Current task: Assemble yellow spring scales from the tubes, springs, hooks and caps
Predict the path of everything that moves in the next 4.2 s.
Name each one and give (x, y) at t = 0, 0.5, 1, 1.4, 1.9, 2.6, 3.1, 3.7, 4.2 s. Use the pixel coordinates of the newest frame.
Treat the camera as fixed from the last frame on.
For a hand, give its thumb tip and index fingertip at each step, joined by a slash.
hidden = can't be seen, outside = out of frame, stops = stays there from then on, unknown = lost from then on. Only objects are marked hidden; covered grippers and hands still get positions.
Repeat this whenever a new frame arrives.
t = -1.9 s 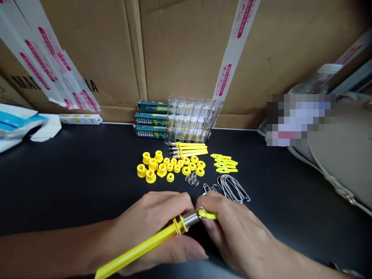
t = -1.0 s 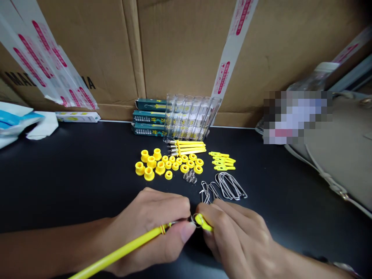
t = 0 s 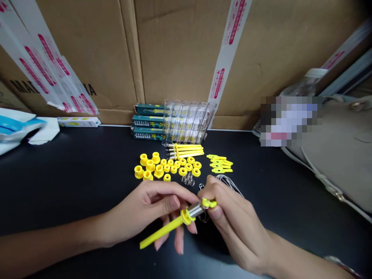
yellow rod with metal tip: (173, 225) (165, 207) (162, 195) (158, 192) (160, 193) (157, 198) (156, 197) stops
flat yellow plastic tab: (209, 204) (196, 201) (190, 206) (187, 214) (192, 216) (197, 231) (195, 228) (193, 224) (199, 218)
left hand: (186, 197)/(200, 209) (188, 203)/(190, 204) (184, 209)/(183, 206) (176, 201)/(174, 219) (178, 205)/(175, 220) (181, 219)/(182, 230) (184, 223)/(180, 227) (186, 221)/(178, 225) (188, 221)/(180, 222)
right hand: (212, 208)/(201, 218) (199, 204)/(194, 214) (194, 203)/(191, 216) (190, 199)/(196, 225) (192, 197)/(208, 228) (194, 211)/(219, 234) unknown

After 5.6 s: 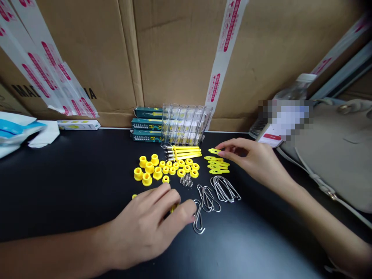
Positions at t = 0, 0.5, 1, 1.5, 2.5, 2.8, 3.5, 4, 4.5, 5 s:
yellow rod with metal tip: (163, 205) (167, 201) (192, 184) (185, 149) stops
bunch of metal S-hooks: (205, 206) (205, 206) (205, 206) (205, 206) (205, 206) (205, 207) (191, 219) (183, 220) (187, 222) (182, 216)
left hand: (186, 211)/(191, 210) (187, 241)/(198, 241) (174, 202)/(184, 212) (198, 261)/(201, 265) (190, 232)/(214, 230) (200, 248)/(206, 223) (192, 240)/(203, 209) (188, 245)/(194, 210) (194, 254)/(195, 215) (162, 179)/(152, 141)
right hand: (219, 152)/(217, 150) (210, 165)/(205, 160) (201, 182)/(196, 179) (202, 145)/(194, 147) (227, 184)/(219, 178) (216, 210)/(205, 190) (200, 229)/(200, 220) (194, 232)/(191, 230) (197, 243)/(193, 226) (194, 236)/(189, 230)

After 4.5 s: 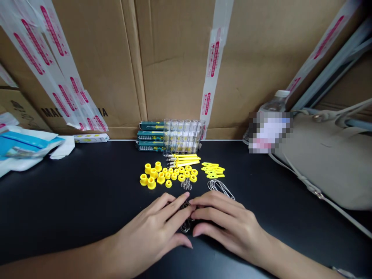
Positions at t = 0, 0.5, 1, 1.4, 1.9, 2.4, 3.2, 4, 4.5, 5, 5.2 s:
group of yellow flanged caps: (152, 175) (155, 175) (153, 166) (154, 160) (150, 159) stops
group of small yellow caps: (171, 174) (171, 174) (171, 174) (171, 174) (171, 174) (169, 180) (169, 181) (164, 178) (157, 178) (156, 176) (154, 177)
group of wide yellow rings: (188, 173) (188, 173) (188, 173) (188, 173) (188, 173) (188, 173) (188, 173) (186, 175) (180, 179) stops
left hand: (193, 243)/(194, 212) (166, 182)/(156, 150) (162, 171)/(158, 160) (163, 161)/(161, 154) (167, 177)/(173, 165) (167, 189)/(181, 177) (167, 189)/(179, 179) (160, 187)/(169, 184) (157, 189)/(167, 178) (154, 191)/(155, 186) (155, 202)/(159, 194)
right hand: (196, 233)/(192, 219) (193, 227)/(189, 223) (194, 231)/(189, 229) (196, 228)/(190, 229) (197, 217)/(188, 214) (197, 217)/(187, 215) (203, 192)/(192, 186) (197, 173)/(187, 169) (189, 173)/(178, 172) (185, 171)/(179, 170) (194, 184)/(190, 182)

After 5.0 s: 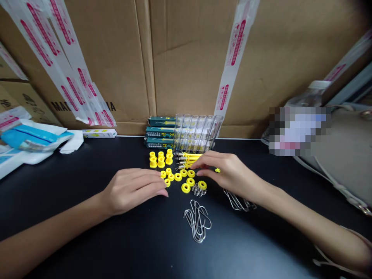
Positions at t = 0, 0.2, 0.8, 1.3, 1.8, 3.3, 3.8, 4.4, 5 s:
group of small yellow caps: (166, 177) (164, 177) (166, 177) (164, 178) (165, 178) (165, 174) (164, 173) (161, 168) (161, 168)
group of wide yellow rings: (189, 181) (189, 180) (186, 179) (185, 179) (184, 179) (185, 174) stops
left hand: (164, 193)/(166, 188) (166, 206)/(169, 197) (165, 194)/(170, 191) (158, 187)/(159, 182) (158, 189)/(160, 185) (152, 186)/(171, 183) (155, 181)/(161, 176) (172, 190)/(174, 188) (186, 193)/(191, 188)
right hand: (198, 172)/(191, 171) (208, 188)/(204, 185) (198, 180)/(193, 178) (197, 177)/(194, 178) (188, 206)/(185, 198) (211, 181)/(201, 180) (202, 180)/(197, 180) (183, 193)/(178, 193) (205, 181)/(197, 183)

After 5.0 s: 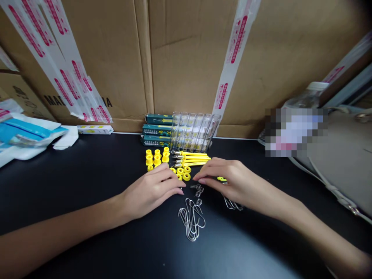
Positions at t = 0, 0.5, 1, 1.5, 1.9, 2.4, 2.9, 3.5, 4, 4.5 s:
bunch of U-shaped wire handles: (233, 201) (233, 201) (233, 201) (233, 201) (233, 201) (233, 201) (233, 201) (233, 201) (233, 201) (229, 195)
cluster of small metal springs: (198, 190) (200, 196) (200, 192) (200, 191) (197, 190) (186, 187) stops
left hand: (181, 192)/(186, 187) (181, 189)/(186, 187) (180, 189)/(188, 187) (180, 190)/(188, 186) (180, 192)/(186, 185) (182, 195)/(184, 184) (181, 194)/(180, 190) (181, 194)/(175, 191) (192, 244)/(207, 243) (192, 238)/(213, 236)
right hand: (201, 180)/(193, 182) (190, 185)/(190, 186) (205, 186)/(198, 183) (207, 194)/(199, 183) (195, 201)/(193, 186) (185, 195)/(182, 182) (191, 199)/(189, 182) (188, 196)/(185, 180) (223, 199)/(219, 201) (234, 210)/(219, 187)

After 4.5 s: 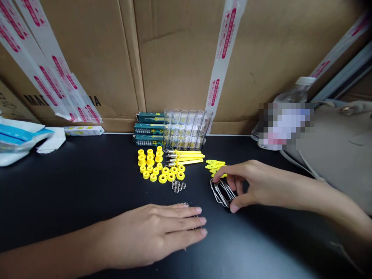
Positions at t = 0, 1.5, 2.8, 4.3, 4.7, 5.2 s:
bunch of metal S-hooks: (189, 221) (152, 197) (153, 192) (125, 176) (119, 180) (117, 173)
bunch of U-shaped wire handles: (223, 192) (199, 175) stops
left hand: (185, 241)/(207, 237) (141, 192)/(149, 191) (142, 217)/(168, 209) (122, 183)/(128, 172) (112, 174)/(124, 176) (131, 191)/(149, 198)
right hand: (229, 207)/(213, 185) (213, 164)/(216, 176) (208, 176)/(204, 175) (228, 161)/(224, 162) (218, 168)/(216, 158) (208, 173)/(204, 168)

